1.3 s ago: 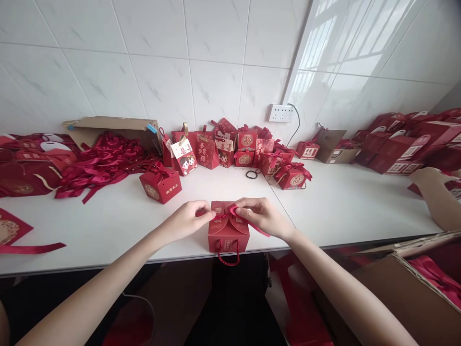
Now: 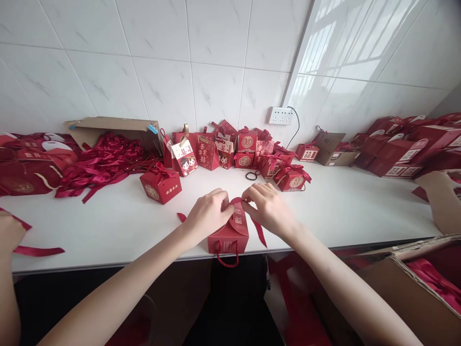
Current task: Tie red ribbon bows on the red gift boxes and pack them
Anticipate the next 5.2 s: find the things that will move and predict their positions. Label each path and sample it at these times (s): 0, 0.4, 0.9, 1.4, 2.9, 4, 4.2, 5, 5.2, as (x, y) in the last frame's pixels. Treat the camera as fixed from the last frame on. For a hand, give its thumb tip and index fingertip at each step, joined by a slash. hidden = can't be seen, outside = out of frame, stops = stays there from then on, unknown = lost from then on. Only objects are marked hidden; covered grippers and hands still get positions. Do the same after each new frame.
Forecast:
red satin ribbon: (236, 203) (230, 205) (228, 205) (226, 207) (223, 211) (223, 212) (223, 209) stops
left hand: (232, 204)/(225, 210) (226, 200)/(216, 211) (225, 202)/(213, 212) (222, 206)/(227, 202) (217, 218)/(211, 219) (233, 201)/(228, 206) (229, 199)/(225, 201) (229, 211)/(229, 214) (229, 212)/(231, 214)
right hand: (243, 199)/(244, 203) (234, 209)/(230, 210) (230, 213)/(225, 206) (231, 212)/(226, 216) (227, 211)/(223, 211) (227, 214)/(222, 219) (228, 213)/(223, 215) (233, 210)/(232, 212) (233, 209)/(231, 212)

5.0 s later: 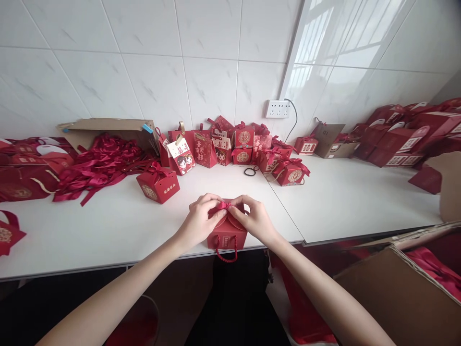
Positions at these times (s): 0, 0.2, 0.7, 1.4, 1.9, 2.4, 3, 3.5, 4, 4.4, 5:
red satin ribbon: (223, 206) (223, 205) (227, 207) (228, 209) (228, 209) (228, 210) (223, 210) (225, 214) stops
left hand: (226, 208)/(227, 211) (226, 209)/(229, 211) (225, 200)/(229, 211) (222, 200)/(224, 209) (220, 202)/(214, 216) (221, 207)/(219, 216) (220, 217)/(211, 226) (214, 215)/(206, 226) (213, 219)/(210, 216) (215, 217)/(211, 221) (213, 216)/(207, 223)
right hand: (230, 207)/(229, 209) (231, 206)/(229, 209) (233, 210)/(231, 207) (241, 204)/(238, 210) (251, 206)/(242, 213) (247, 210)/(243, 215) (230, 213)/(241, 223) (236, 214)/(247, 222) (242, 213)/(246, 217) (238, 224)/(243, 228) (238, 221)/(246, 223)

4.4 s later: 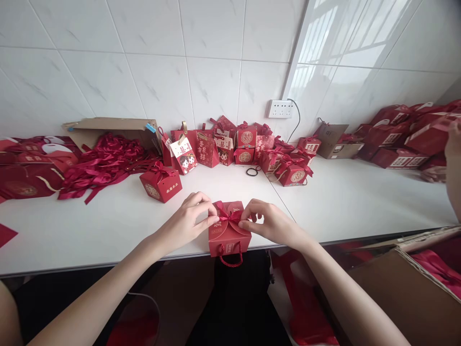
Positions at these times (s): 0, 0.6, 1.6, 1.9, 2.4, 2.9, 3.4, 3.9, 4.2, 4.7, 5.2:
red gift box with rope handles: (229, 230) (229, 231) (230, 237) (231, 239) (230, 239) (228, 240) (229, 240) (229, 249) stops
red satin ribbon: (228, 216) (228, 217) (230, 224) (230, 226) (229, 225) (227, 227) (227, 229) (228, 238) stops
left hand: (217, 217)/(213, 221) (215, 215)/(209, 223) (224, 223)/(214, 230) (222, 228)/(219, 229) (221, 228)/(213, 235) (216, 230)/(210, 240) (215, 234)/(208, 244) (218, 236)/(211, 246) (217, 234)/(208, 247) stops
right hand: (241, 223)/(245, 228) (241, 221)/(248, 223) (237, 224)/(243, 227) (236, 223)/(243, 229) (238, 223)/(247, 229) (239, 228)/(247, 236) (240, 232)/(246, 237) (234, 228)/(241, 234) (234, 226)/(241, 232) (238, 235)/(246, 241) (238, 233)/(251, 240)

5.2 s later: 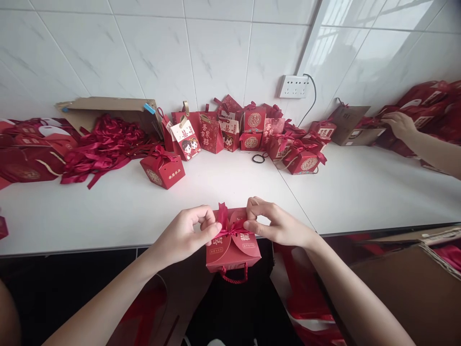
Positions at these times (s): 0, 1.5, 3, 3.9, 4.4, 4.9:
red gift box with rope handles: (233, 240) (221, 213) (234, 216) stops
red satin ribbon: (230, 228) (219, 199) (233, 208) (237, 212) stops
left hand: (220, 224)/(209, 234) (206, 198)/(213, 197) (223, 191)/(232, 191) (232, 204)/(229, 209) stops
right hand: (243, 222)/(258, 230) (228, 252)/(217, 234) (220, 241)/(207, 258) (229, 248)/(233, 282) (261, 228)/(259, 245) (260, 230)/(261, 252)

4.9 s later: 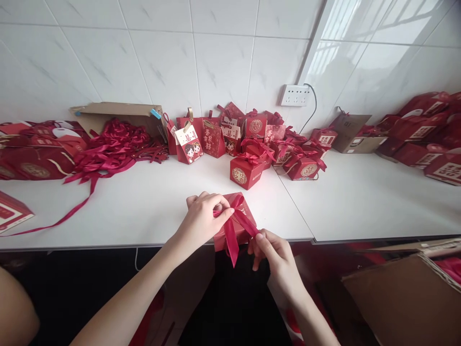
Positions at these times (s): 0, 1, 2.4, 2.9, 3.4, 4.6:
left hand: (231, 208)/(226, 213) (222, 206)/(220, 210) (216, 206)/(211, 218) (215, 205)/(218, 203) (231, 211)/(231, 213) (219, 204)/(212, 214)
right hand: (257, 233)/(257, 256) (235, 182)/(253, 201) (232, 228)/(238, 208) (232, 235)/(222, 232) (233, 237)/(226, 242) (239, 195)/(256, 209)

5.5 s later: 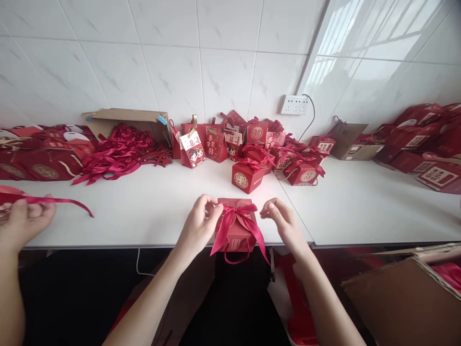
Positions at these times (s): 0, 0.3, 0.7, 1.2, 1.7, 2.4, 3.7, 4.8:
left hand: (221, 203)/(217, 211) (226, 215)/(218, 208) (225, 226)/(217, 236) (225, 232)/(214, 252) (234, 247)/(232, 259) (230, 210)/(225, 215) (229, 206)/(225, 213) (220, 199)/(213, 205)
right hand: (265, 204)/(264, 216) (257, 235)/(266, 245) (250, 261)/(245, 265) (248, 248)/(254, 203) (238, 242)/(239, 197) (235, 242)/(229, 222) (230, 250)/(229, 223) (246, 193)/(261, 211)

